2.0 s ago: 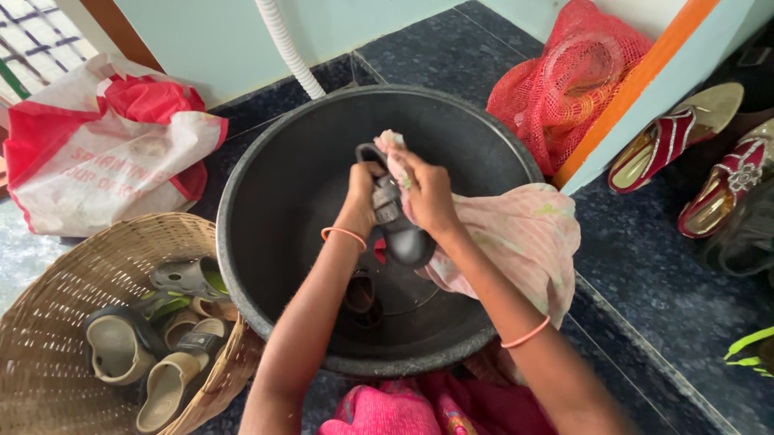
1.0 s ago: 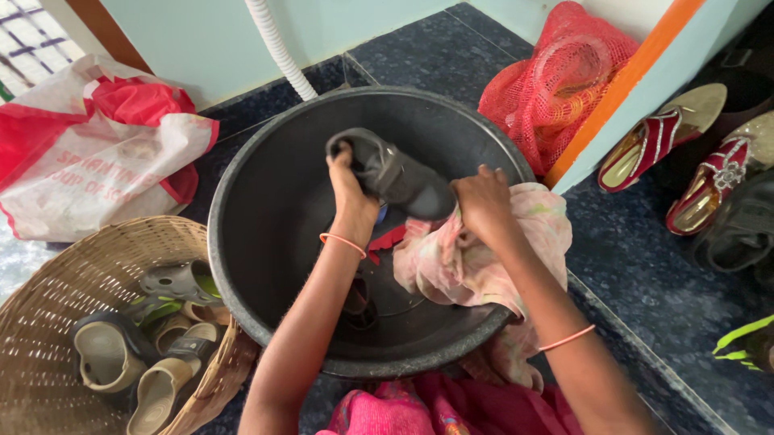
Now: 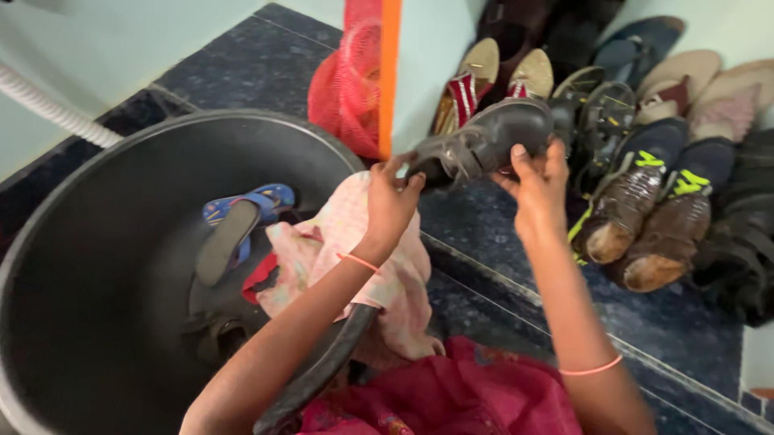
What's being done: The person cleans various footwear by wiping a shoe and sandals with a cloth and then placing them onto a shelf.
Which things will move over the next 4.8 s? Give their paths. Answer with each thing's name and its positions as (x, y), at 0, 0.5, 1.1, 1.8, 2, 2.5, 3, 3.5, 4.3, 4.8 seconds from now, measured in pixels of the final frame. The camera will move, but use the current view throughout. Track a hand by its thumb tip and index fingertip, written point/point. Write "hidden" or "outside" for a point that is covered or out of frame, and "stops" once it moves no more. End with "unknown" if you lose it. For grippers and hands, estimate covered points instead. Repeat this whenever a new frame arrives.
black strap shoe: (481, 144) (570, 165) (575, 174) (576, 174) (575, 174) (568, 191) stops
left hand: (420, 175)/(404, 148) (526, 199)/(525, 187) (550, 212)/(545, 207) (521, 182)/(512, 162) (531, 185)/(514, 164) (536, 196)/(509, 165) (454, 121)/(452, 141) (234, 162)/(247, 168) (218, 273)/(195, 244) (242, 282)/(213, 237)
right hand: (513, 150)/(527, 135) (598, 153)/(624, 131) (593, 159)/(618, 130) (604, 155)/(618, 128) (604, 158)/(621, 126) (605, 134)/(614, 108) (478, 115)/(481, 90) (294, 228)/(297, 218) (292, 225)/(307, 216) (293, 211)/(304, 201)

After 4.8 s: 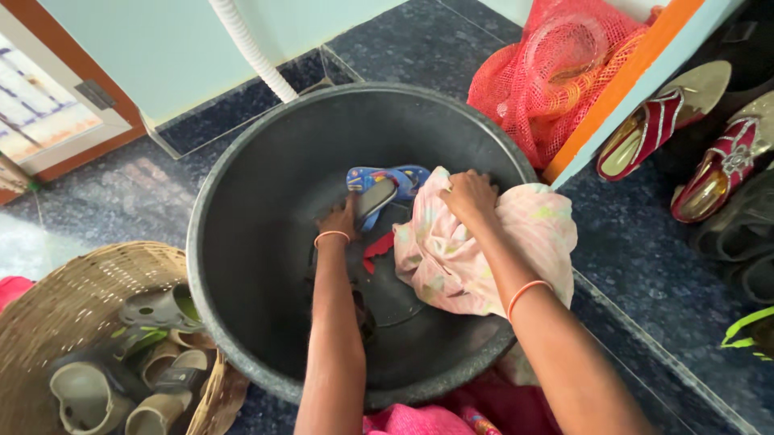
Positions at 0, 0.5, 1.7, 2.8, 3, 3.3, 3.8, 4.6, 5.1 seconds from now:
pink patterned cloth: (484, 244) (484, 222) (492, 228) (494, 217) (488, 231) (488, 238) (489, 207) (482, 261) (482, 261)
blue child's flip-flop: (373, 201) (384, 140) (401, 113) (426, 111) (377, 132) (381, 122) (453, 150) (441, 123) (688, 134)
left hand: (363, 242)/(351, 192) (356, 137)/(393, 147) (366, 119)/(397, 113) (344, 115)/(379, 112) (350, 117)/(372, 117) (375, 122)/(379, 99) (450, 144)/(457, 115) (431, 128)/(417, 109) (615, 193)/(641, 145)
right hand: (440, 192)/(452, 185) (439, 136)/(445, 138) (441, 158)/(436, 147) (509, 113)/(510, 104) (437, 178)/(437, 165) (403, 187)/(397, 177) (478, 92)/(476, 81) (481, 173)/(486, 151) (650, 180)/(662, 174)

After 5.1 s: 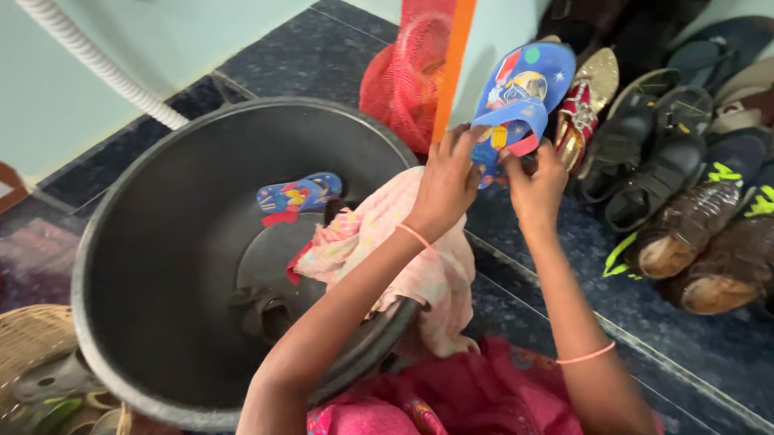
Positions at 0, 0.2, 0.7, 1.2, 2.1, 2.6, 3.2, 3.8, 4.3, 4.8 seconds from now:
pink patterned cloth: (399, 254) (399, 254) (399, 254) (399, 254) (399, 254) (396, 254) (399, 255) (397, 230) (397, 226) (388, 226)
blue child's flip-flop: (518, 109) (533, 128) (535, 128) (533, 127) (529, 135) stops
blue child's flip-flop: (299, 193) (299, 193) (299, 193) (299, 193) (299, 193) (301, 191) (291, 183) (298, 127) (293, 119) (278, 127)
left hand: (475, 169)/(480, 125) (497, 178)/(508, 145) (514, 178)/(511, 151) (514, 184)/(513, 156) (478, 134)/(476, 122) (305, 180)/(307, 166) (286, 174)/(276, 171) (252, 114)/(294, 100) (267, 122)/(311, 109) (252, 129)/(286, 123)
right hand: (502, 152)/(510, 145) (529, 161)/(535, 157) (532, 159)/(546, 156) (529, 154)/(544, 152) (503, 129)/(502, 127) (347, 191)/(354, 184) (360, 189)/(364, 190) (325, 166)/(315, 144) (313, 149)/(302, 127) (309, 208)/(285, 184)

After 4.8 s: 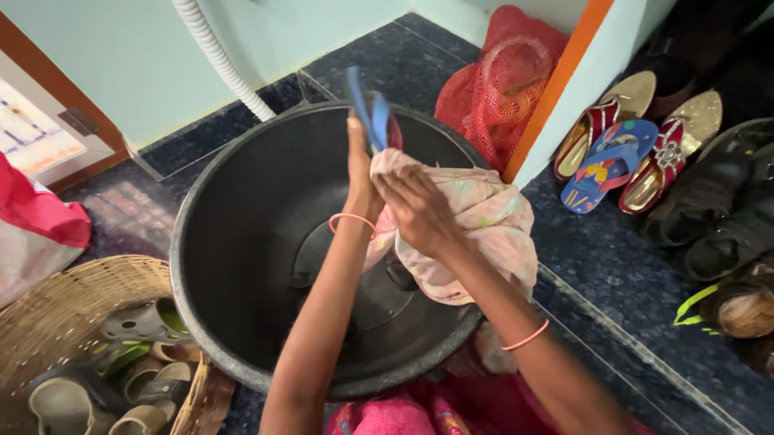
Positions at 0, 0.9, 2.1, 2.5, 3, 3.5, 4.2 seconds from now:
pink patterned cloth: (460, 230) (467, 219) (454, 228) (454, 227) (449, 243) (456, 256) (457, 252)
blue child's flip-flop: (373, 121) (425, 134) (410, 157) (372, 139) (394, 141) (423, 155) (426, 161)
left hand: (349, 120)/(378, 119) (417, 150)/(416, 128) (410, 150)/(414, 141) (352, 132)/(381, 122) (364, 137)/(401, 136) (403, 139)/(418, 127) (419, 141)/(421, 123)
right hand: (394, 199)/(377, 173) (443, 115)/(448, 97) (435, 149)/(433, 139) (425, 199)/(424, 194) (456, 175)/(466, 168) (425, 162)/(424, 131) (446, 150)/(447, 118)

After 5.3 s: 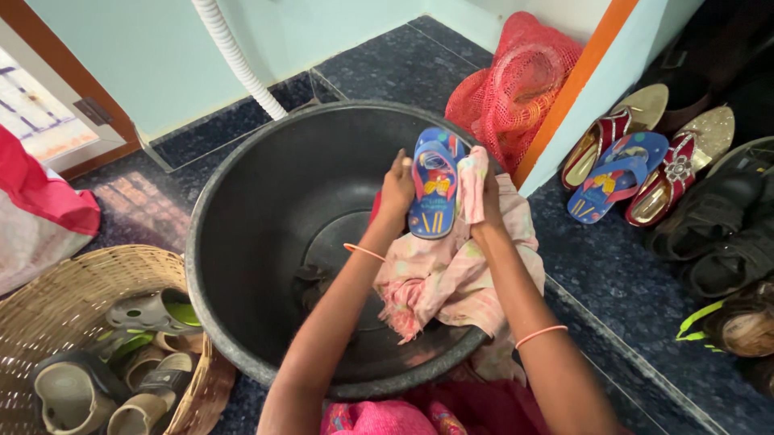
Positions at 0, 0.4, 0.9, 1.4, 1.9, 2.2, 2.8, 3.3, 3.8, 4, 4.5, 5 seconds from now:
blue child's flip-flop: (617, 176) (617, 176) (617, 176) (617, 176) (617, 176) (617, 176) (617, 176) (617, 176) (666, 155) (654, 158) (646, 156) (644, 156)
blue child's flip-flop: (435, 181) (431, 183) (423, 173) (361, 154) (423, 152) (444, 132) (684, 122) (700, 197) (670, 198) (670, 193) (672, 192) (677, 190)
left hand: (412, 156)/(415, 151) (434, 162)/(416, 148) (415, 155)/(409, 151) (352, 138)/(336, 142) (412, 137)/(396, 134) (438, 133)/(418, 125) (594, 168)/(598, 124) (614, 231)/(625, 213) (597, 192)/(604, 172) (592, 192)/(598, 165) (593, 197)/(594, 161) (596, 201)/(606, 179)
right hand: (474, 167)/(467, 164) (468, 164)/(469, 147) (444, 172)/(437, 161) (429, 208)/(427, 203) (457, 166)/(468, 149) (458, 166)/(477, 141) (635, 167)/(658, 155) (681, 223)/(704, 220) (657, 221)/(683, 219) (655, 218)/(689, 215) (644, 224)/(688, 209) (626, 230)/(666, 213)

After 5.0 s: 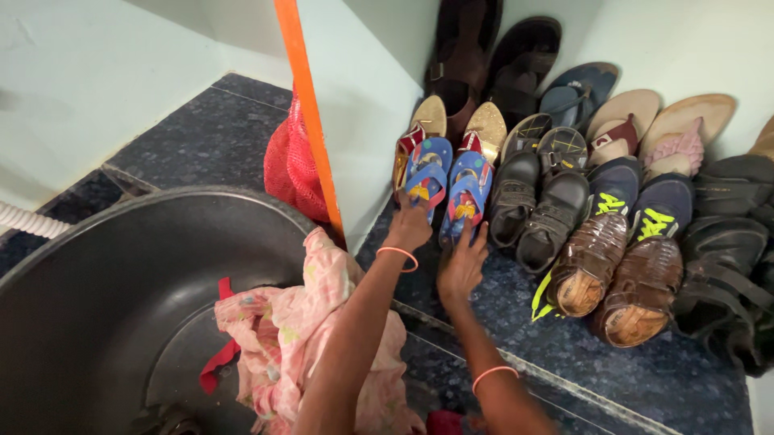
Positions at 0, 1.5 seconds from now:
left hand: (421, 220)/(422, 197) (381, 194)/(385, 177)
right hand: (447, 243)/(469, 217) (404, 222)/(424, 190)

